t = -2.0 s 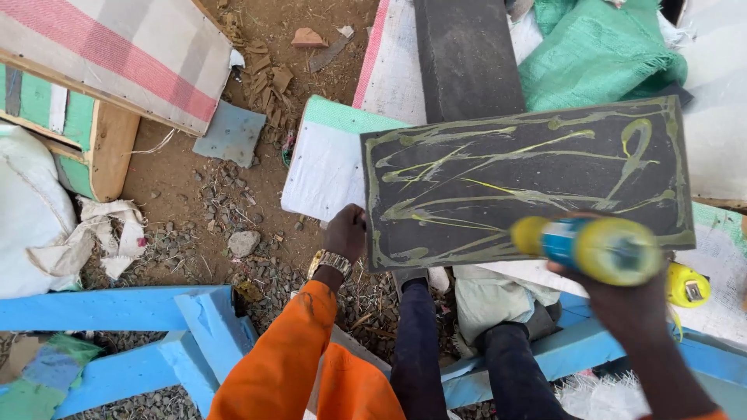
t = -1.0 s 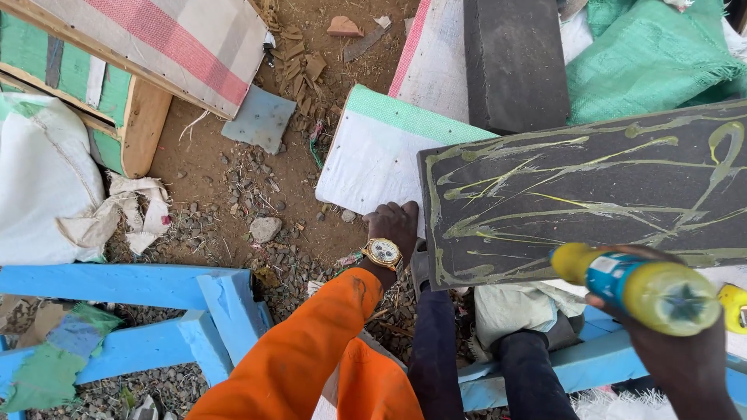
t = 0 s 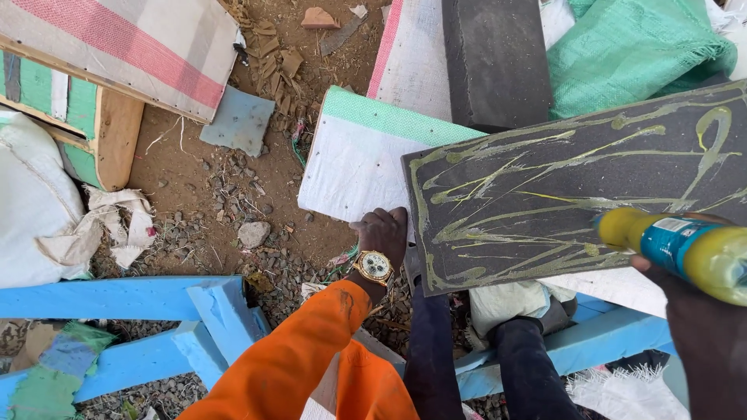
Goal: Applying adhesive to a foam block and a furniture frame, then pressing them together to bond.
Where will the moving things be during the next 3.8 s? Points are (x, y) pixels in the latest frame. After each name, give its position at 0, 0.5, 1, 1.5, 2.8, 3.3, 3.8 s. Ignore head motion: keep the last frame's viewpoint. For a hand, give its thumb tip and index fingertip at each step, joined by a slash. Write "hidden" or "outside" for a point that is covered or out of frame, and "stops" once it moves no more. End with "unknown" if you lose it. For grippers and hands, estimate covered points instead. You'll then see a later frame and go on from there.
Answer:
yellow glue bottle with blue label and cap: (679, 247) (547, 234) (654, 223) (657, 210) outside outside outside
dark grey foam block with glue streaks: (589, 189) (589, 189) (589, 189) (589, 189) (607, 185) (588, 155) (582, 54)
left hand: (392, 230)/(389, 222) (390, 224)/(388, 223) (390, 228)/(388, 222) (389, 232)/(387, 223) (426, 231)/(422, 224) (495, 170)/(495, 177) (577, 44)/(540, 65)
right hand: (653, 265)/(679, 238) (511, 256)/(543, 211) (617, 234)/(643, 226) (632, 241)/(651, 214) outside/(740, 227) outside outside

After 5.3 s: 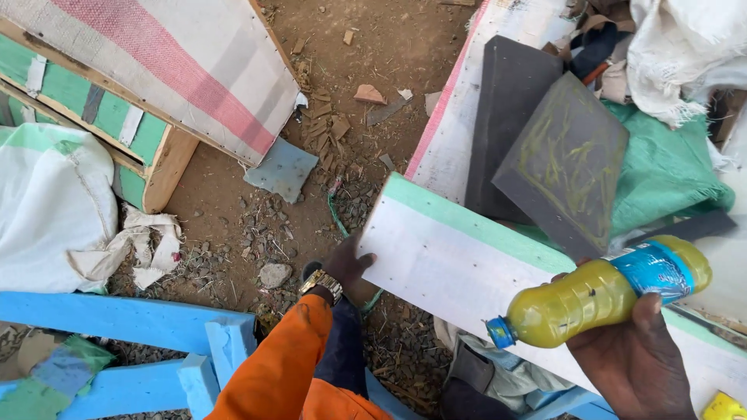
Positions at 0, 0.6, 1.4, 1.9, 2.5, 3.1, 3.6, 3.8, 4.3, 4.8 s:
yellow glue bottle with blue label and cap: (605, 292) (331, 133) (297, 189) (312, 166) (307, 182) (282, 227) (318, 193) (330, 175) (346, 178) (359, 183)
left hand: (373, 256)/(361, 229) (329, 244)/(334, 237) (360, 250)/(357, 253) (353, 249)/(353, 245) (342, 244)/(341, 238) (329, 249)/(323, 243) (328, 243)/(328, 240) stops
right hand: (651, 295)/(583, 265) (318, 150)/(330, 136) (284, 197)/(295, 192) (301, 175)/(312, 172) (302, 194)/(307, 192) (272, 238)/(282, 234) (313, 200)/(317, 197) (325, 181)/(330, 181) (341, 184)/(343, 179) (352, 189)/(357, 181)

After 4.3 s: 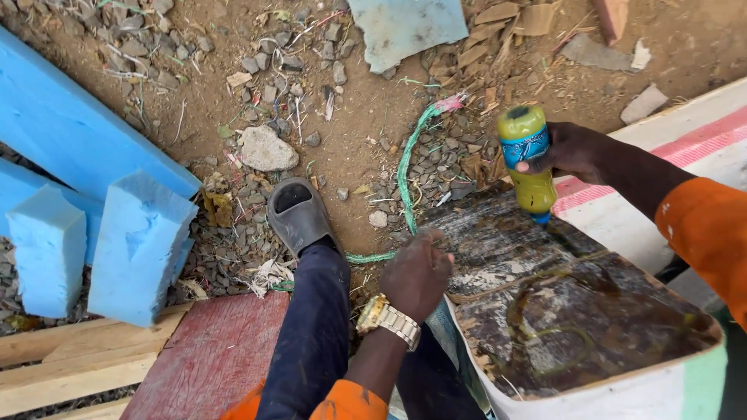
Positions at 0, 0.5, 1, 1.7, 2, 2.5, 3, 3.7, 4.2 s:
yellow glue bottle with blue label and cap: (529, 161) (492, 142) (457, 154) (405, 172) (411, 180) (497, 184) (433, 194) (442, 171) (462, 156)
left hand: (448, 258)/(442, 239) (447, 258)/(445, 241) (443, 251)/(441, 233) (432, 239)/(427, 219) (430, 242)/(423, 220) (485, 268)/(446, 218) (424, 226)/(405, 202) (453, 288)/(458, 304) (450, 294)/(446, 306)
right hand: (521, 170)/(512, 146) (481, 146)/(486, 129) (448, 156)/(448, 141) (395, 182)/(398, 163) (400, 182)/(403, 169) (495, 195)/(482, 178) (433, 203)/(426, 180) (434, 185)/(438, 153) (450, 163)/(449, 147)

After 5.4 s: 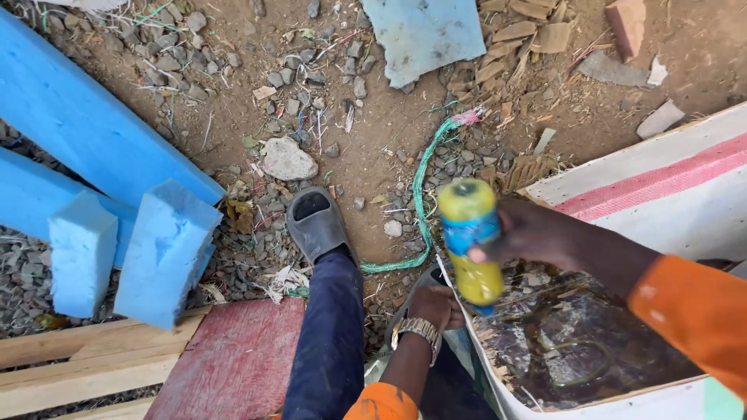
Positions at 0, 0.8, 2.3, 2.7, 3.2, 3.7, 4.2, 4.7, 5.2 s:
yellow glue bottle with blue label and cap: (473, 243) (476, 281) (574, 275) (677, 240) (571, 183) (667, 221) (659, 230) (635, 323) outside
left hand: (446, 295)/(457, 304) (494, 313)/(479, 267) (526, 311)/(518, 282) (493, 303)/(477, 267) (481, 281)/(468, 256) (488, 264)/(472, 241) (476, 270)/(465, 248) (485, 294)/(473, 264) (493, 340)/(476, 300)
right hand: (471, 267)/(452, 237) (463, 317)/(450, 275) (568, 293)/(549, 250) (673, 256)/(640, 216) (560, 194)/(561, 161) (661, 228)/(636, 201) (656, 237)/(624, 208) (649, 346)/(598, 290) outside

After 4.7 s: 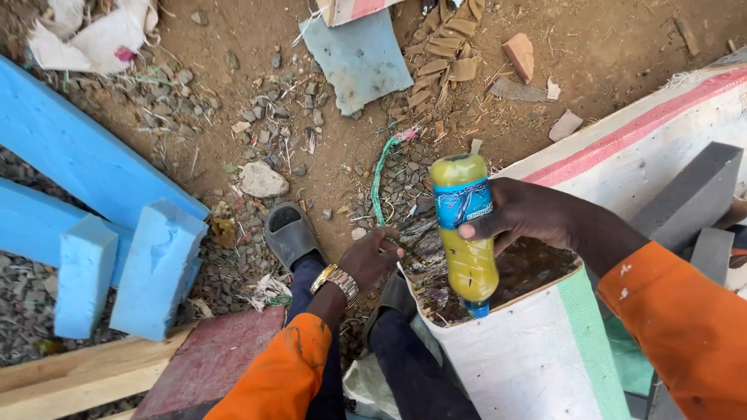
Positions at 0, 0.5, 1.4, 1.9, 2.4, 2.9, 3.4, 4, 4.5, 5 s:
yellow glue bottle with blue label and cap: (466, 231) (709, 249) (547, 267) (551, 263) (553, 263) (566, 236) (559, 250) (563, 250) (555, 243) (555, 243)
left hand: (402, 250)/(397, 233) (402, 276)/(396, 255) (413, 241)/(400, 221) (437, 237)/(430, 220) (470, 220)/(461, 206) (456, 231)/(451, 217) (457, 224)/(453, 209) (514, 224)/(506, 209) (654, 243)/(616, 191) outside/(735, 284)
right hand: (463, 236)/(452, 219) (733, 221)/(673, 237) (551, 259)/(561, 263) (549, 239)/(560, 259) (559, 259)/(560, 265) (582, 231)/(574, 242) (567, 244)/(573, 249) (560, 231)/(572, 231) (583, 207)/(592, 194) outside

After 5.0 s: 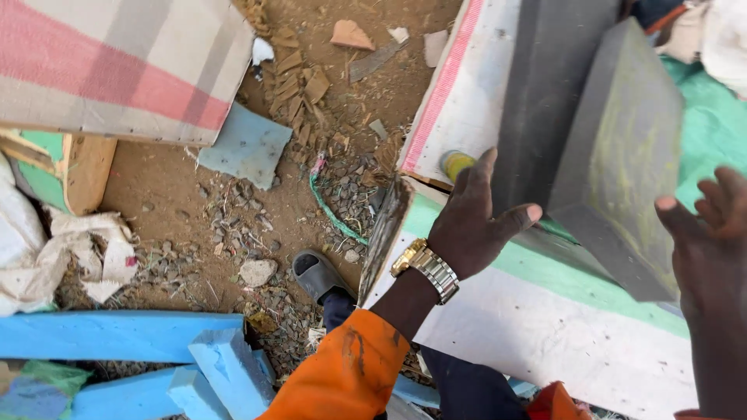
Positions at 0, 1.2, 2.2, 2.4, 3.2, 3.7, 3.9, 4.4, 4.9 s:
dark grey foam block with glue streaks: (619, 163) (581, 182) (122, 327) (125, 327) (132, 259) (138, 277) (155, 273) (230, 249) (257, 228)
left hand: (538, 210)/(489, 149) (359, 221)/(394, 143) outside/(96, 186) (15, 268)/(118, 213) (137, 192)/(187, 176) (163, 212)/(210, 193) (185, 202)/(228, 182) (246, 145)/(247, 141) (266, 117)/(269, 118)
right hand: (664, 197)/(719, 171) (686, 281)/(622, 228) outside/(214, 350) outside/(199, 369) (111, 336)/(172, 315) (149, 341)/(197, 312) (194, 338)/(227, 313) (226, 316)/(240, 304) (233, 303)/(230, 295)

